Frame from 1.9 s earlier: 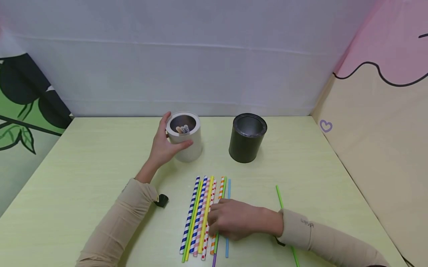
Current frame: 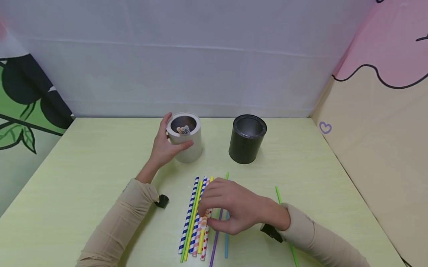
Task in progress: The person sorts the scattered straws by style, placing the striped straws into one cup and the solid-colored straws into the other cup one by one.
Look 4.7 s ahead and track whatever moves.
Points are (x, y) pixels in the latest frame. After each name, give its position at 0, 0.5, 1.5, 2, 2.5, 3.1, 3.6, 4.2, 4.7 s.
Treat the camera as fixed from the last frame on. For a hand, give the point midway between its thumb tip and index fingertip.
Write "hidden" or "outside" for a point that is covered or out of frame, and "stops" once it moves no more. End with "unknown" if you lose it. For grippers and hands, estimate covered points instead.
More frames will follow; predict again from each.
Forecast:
orange-and-white striped straw: (207, 217) (221, 187) (233, 166) (239, 159) (232, 147) (220, 121) (205, 116) (197, 119) (192, 125)
green straw: (226, 177) (263, 225) (268, 223) stops
right hand: (199, 218) (213, 190) (232, 168) (239, 161) (233, 149) (222, 122) (205, 114) (192, 119) (186, 126)

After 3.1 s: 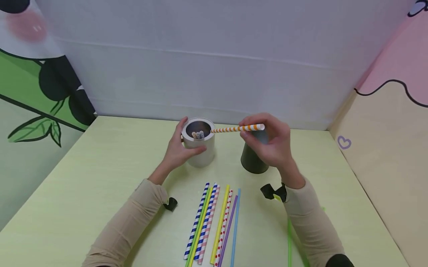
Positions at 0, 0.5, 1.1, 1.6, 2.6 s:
orange-and-white striped straw: (236, 129) (221, 122) (212, 125) (207, 130) (207, 131)
right hand: (238, 130) (221, 121) (208, 125) (200, 131) (209, 137)

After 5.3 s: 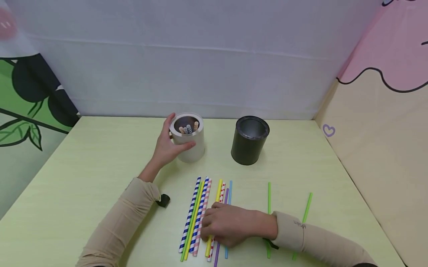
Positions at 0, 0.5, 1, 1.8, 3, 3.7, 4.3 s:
yellow straw: (218, 197) (218, 197) (220, 200) (216, 204) (222, 150) (223, 120) (205, 115)
right hand: (201, 238) (200, 241) (209, 246) (206, 246) (210, 183) (220, 125) (203, 110)

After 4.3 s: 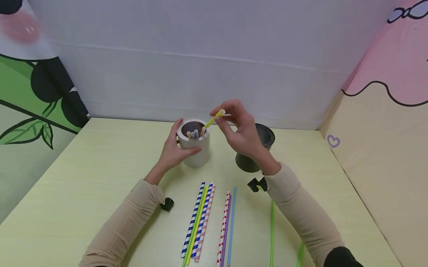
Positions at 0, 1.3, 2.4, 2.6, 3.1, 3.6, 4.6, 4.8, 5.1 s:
yellow straw: (213, 120) (199, 134) stops
white straw with red dots: (223, 228) (223, 228) (223, 228) (223, 228) (223, 228) (228, 211) (224, 206) (225, 201) (229, 188)
right hand: (211, 116) (195, 135) (210, 165) (209, 188) (206, 232) (210, 257) (206, 250) (204, 240) (202, 224)

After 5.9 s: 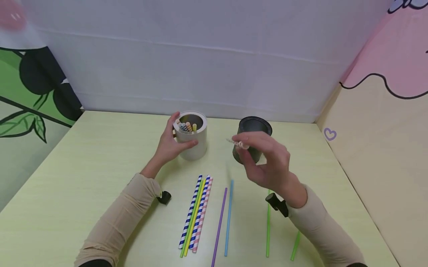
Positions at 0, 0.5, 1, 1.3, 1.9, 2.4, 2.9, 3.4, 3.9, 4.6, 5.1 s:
white straw with red dots: (236, 143) (225, 113) (211, 109) (205, 117) (200, 120) (196, 127) stops
pink-and-white striped straw: (203, 214) (203, 214) (203, 214) (203, 214) (203, 214) (203, 214) (203, 214) (203, 214) (203, 214) (208, 203) (207, 204)
right hand: (233, 144) (233, 104) (214, 100) (203, 109) (194, 117) (189, 126) (192, 130) (201, 149) (193, 196) (191, 242) (192, 244)

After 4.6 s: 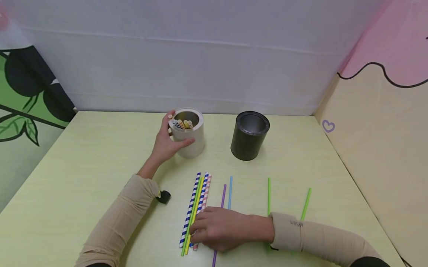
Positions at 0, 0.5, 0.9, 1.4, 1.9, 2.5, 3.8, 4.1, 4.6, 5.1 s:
pink-and-white striped straw: (205, 204) (205, 204) (206, 204) (204, 198) (204, 187) (212, 149) (200, 113) (195, 118) (193, 124) (191, 125)
right hand: (191, 241) (192, 243) (191, 246) (191, 238) (192, 223) (198, 178) (199, 109) (190, 114) (186, 125) (191, 129)

